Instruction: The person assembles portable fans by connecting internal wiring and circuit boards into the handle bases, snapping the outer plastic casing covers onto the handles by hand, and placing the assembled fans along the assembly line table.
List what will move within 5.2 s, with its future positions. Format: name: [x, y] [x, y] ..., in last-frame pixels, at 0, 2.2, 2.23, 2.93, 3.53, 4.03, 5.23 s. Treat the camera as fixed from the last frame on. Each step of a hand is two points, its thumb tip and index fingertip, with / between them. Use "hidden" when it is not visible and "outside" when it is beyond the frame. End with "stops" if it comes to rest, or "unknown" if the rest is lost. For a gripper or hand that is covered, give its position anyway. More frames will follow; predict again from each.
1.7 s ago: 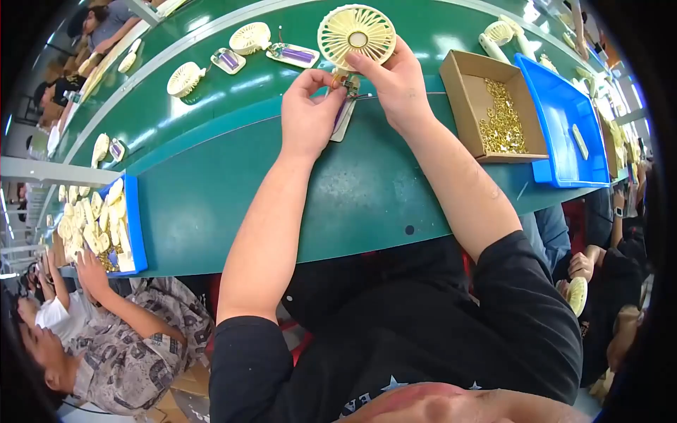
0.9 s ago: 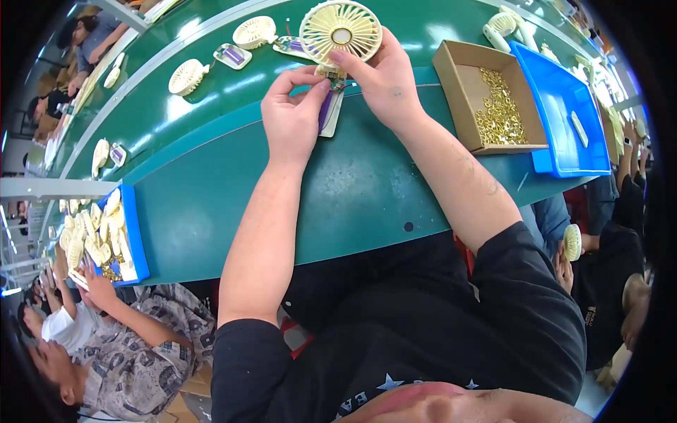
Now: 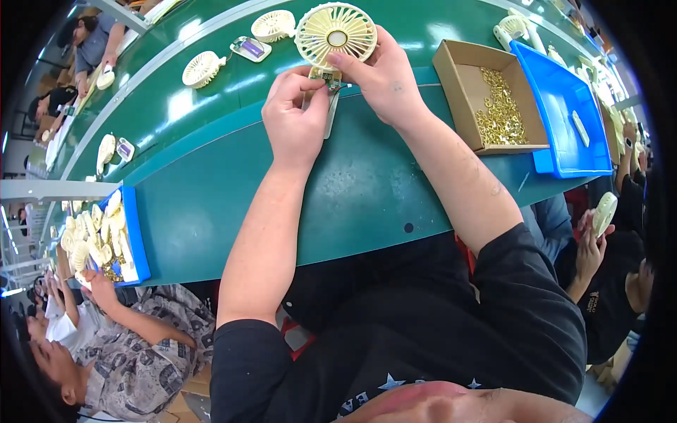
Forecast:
cream portable fan with purple battery: [333, 59] [294, 74] [294, 74] [293, 64] [315, 65] [311, 67] [296, 57]
left hand: [325, 88]/[323, 86] [295, 78]/[303, 73] [296, 79]/[304, 73] [297, 76]/[299, 57] [318, 84]/[314, 57] [319, 84]/[315, 58] [321, 76]/[311, 54]
right hand: [333, 55]/[343, 34] [313, 78]/[306, 72] [314, 77]/[306, 71] [324, 88]/[329, 90] [334, 90]/[338, 96] [332, 86]/[330, 94] [332, 74]/[332, 76]

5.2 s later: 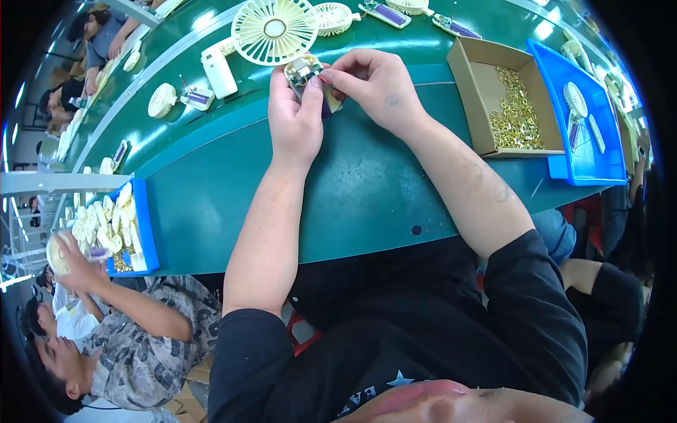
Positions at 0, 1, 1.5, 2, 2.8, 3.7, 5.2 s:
cream portable fan with purple battery: [291, 58] [228, 90] [209, 99] [246, 81] [210, 108] [198, 107] [196, 108]
left hand: [317, 78]/[307, 55] [235, 100]/[241, 80] [243, 94]/[247, 87] [241, 94]/[246, 84] [202, 100]/[230, 97] [176, 108]/[216, 89] [177, 118]/[205, 96]
right hand: [329, 75]/[330, 76] [261, 107]/[260, 100] [254, 116]/[251, 109] [275, 123]/[266, 122] [243, 144]/[234, 140] [231, 120]/[237, 121] [241, 115]/[242, 110]

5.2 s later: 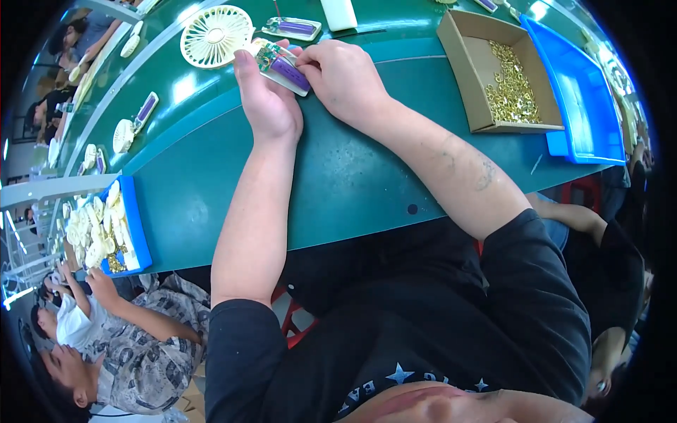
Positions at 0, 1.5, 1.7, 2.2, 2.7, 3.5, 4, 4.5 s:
cream portable fan with purple battery: [250, 50] [238, 61] [260, 61] [356, 84] [454, 162] [317, 91] [334, 110] [398, 133]
left hand: [232, 54]/[262, 37] [252, 49]/[264, 50] [256, 53]/[287, 53] [349, 88]/[388, 103] [434, 184]/[436, 148] [287, 108]/[327, 90] [384, 148]/[375, 96] [417, 164]/[404, 123]
right hand: [304, 64]/[302, 60] [491, 93]/[488, 89] [493, 92]/[491, 88] [460, 168]/[457, 158] [450, 221]/[454, 209] [350, 115]/[346, 104] [394, 133]/[391, 122] [436, 196]/[433, 189]

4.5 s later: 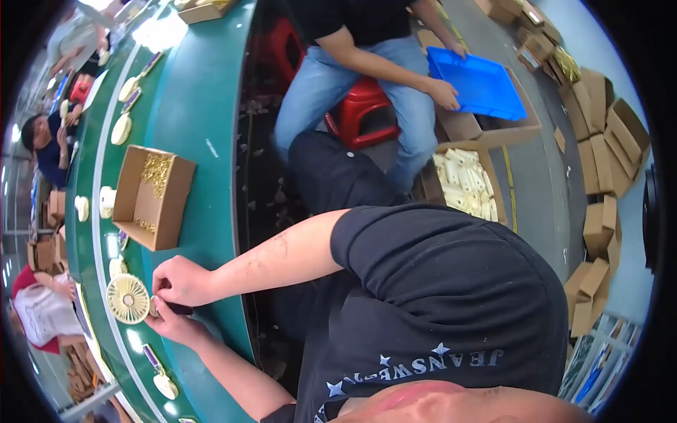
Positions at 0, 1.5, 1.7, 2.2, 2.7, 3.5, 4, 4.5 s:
cream portable fan with purple battery: [143, 302] [142, 329] [143, 324] [154, 342] [159, 351] [160, 351] [143, 344] [174, 377]
small gold metal clip: hidden hidden [119, 304] [149, 372] hidden hidden hidden hidden
left hand: [153, 296]/[145, 291] [152, 329]/[151, 327] [155, 331]/[153, 329] [161, 342]/[155, 344] [165, 348]/[157, 354] [163, 343]/[155, 347] [158, 345]/[154, 349] [177, 356]/[172, 356]
right hand: [161, 293]/[162, 290] [119, 249]/[121, 244] [117, 304]/[117, 300] [146, 368]/[143, 368] [158, 374]/[157, 372] [148, 353]/[145, 351] [147, 363]/[145, 361] [256, 299]/[249, 300]

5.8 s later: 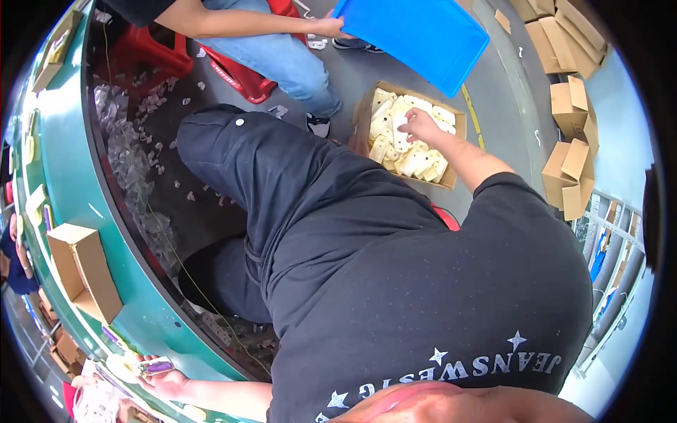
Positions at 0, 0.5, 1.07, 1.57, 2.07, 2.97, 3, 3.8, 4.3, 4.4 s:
cream portable fan with purple battery: [135, 367] [132, 383] [141, 375] [144, 390] [159, 408] [159, 410] [157, 410] [153, 409] [139, 406] [137, 405]
cream plastic handle cover: [403, 129] [368, 126] [210, 168] [137, 310] [161, 385] [162, 402] [161, 401] [159, 401] [147, 397] [146, 396]
left hand: [136, 377]/[135, 360] [140, 398]/[135, 380] [145, 388]/[141, 370] [153, 409]/[141, 386] outside/[150, 399] [166, 422]/[150, 403] [164, 420]/[149, 403] [157, 406]/[145, 399] [152, 399]/[152, 393] [152, 398]/[150, 392]
right hand: [397, 132]/[404, 123] [372, 138]/[369, 121] [228, 173]/[214, 151] [158, 315]/[132, 308] [175, 388]/[157, 386] [171, 391]/[152, 393] [171, 391]/[152, 393] [171, 400]/[164, 393] [164, 402]/[155, 392] [165, 399]/[156, 391]

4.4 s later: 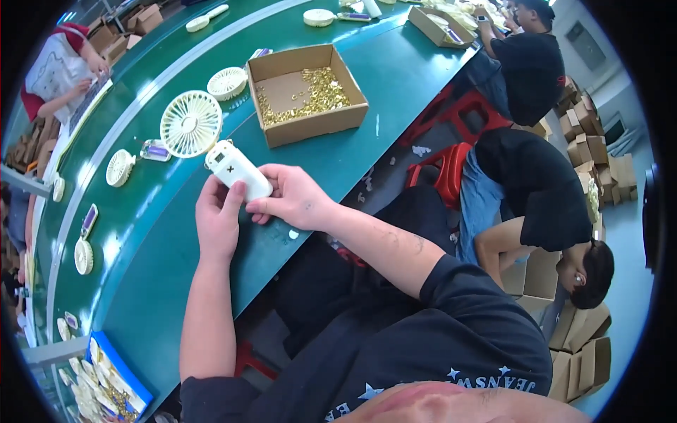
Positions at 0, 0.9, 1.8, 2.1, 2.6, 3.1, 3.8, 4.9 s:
cream portable fan with purple battery: [209, 146] [199, 162] [203, 155] [200, 157] [196, 158] [202, 152] [289, 169] [248, 144]
cream plastic handle cover: [238, 171] [233, 180] [230, 173] [231, 175] [227, 176] [231, 171] [271, 197] [244, 179]
left hand: [243, 183]/[241, 179] [253, 182]/[249, 165] [235, 177]/[238, 162] [230, 173]/[235, 160] [245, 180]/[248, 167] [246, 177]/[249, 158] [274, 211]/[252, 202] [247, 199]/[242, 208]
right hand: [250, 206]/[244, 189] [256, 193]/[250, 178] [250, 193]/[250, 176] [254, 193]/[252, 175] [256, 196]/[254, 177] [257, 192]/[257, 172] [278, 205]/[254, 173] [249, 196]/[238, 173]

